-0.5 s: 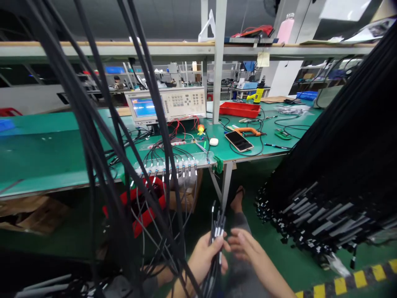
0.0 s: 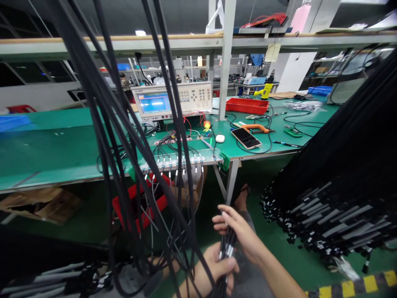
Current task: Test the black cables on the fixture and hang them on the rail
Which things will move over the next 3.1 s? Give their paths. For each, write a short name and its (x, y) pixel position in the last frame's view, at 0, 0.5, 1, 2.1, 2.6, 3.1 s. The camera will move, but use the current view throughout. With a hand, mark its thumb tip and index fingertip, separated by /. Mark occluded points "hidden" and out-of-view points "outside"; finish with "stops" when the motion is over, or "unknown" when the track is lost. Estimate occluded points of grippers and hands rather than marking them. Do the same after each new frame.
bundle of black cables: (225, 258) (218, 248) (225, 248) (212, 224) hidden hidden
black cable with grey sleeve: hidden hidden hidden (223, 213) (221, 198) (221, 202)
left hand: (235, 258)/(234, 252) (225, 247)/(230, 250) (227, 253)/(232, 258) (217, 208)/(217, 217) unknown
right hand: (222, 213)/(217, 211) (229, 215)/(224, 207) (217, 220)/(218, 214) (221, 172)/(217, 174) (215, 161)/(211, 163) (212, 163)/(212, 163)

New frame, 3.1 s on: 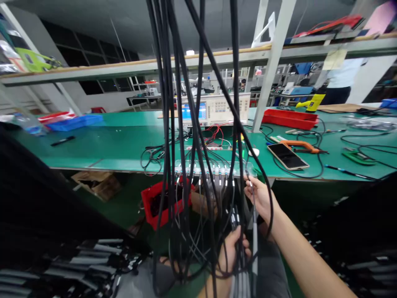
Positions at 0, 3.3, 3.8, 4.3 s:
black cable with grey sleeve: (255, 223) (258, 234) stops
black cable with grey sleeve: hidden (248, 219) (248, 222) (251, 265)
right hand: (247, 176)/(247, 177) (249, 172)/(247, 177) (248, 172)/(246, 178) (239, 197)/(241, 206)

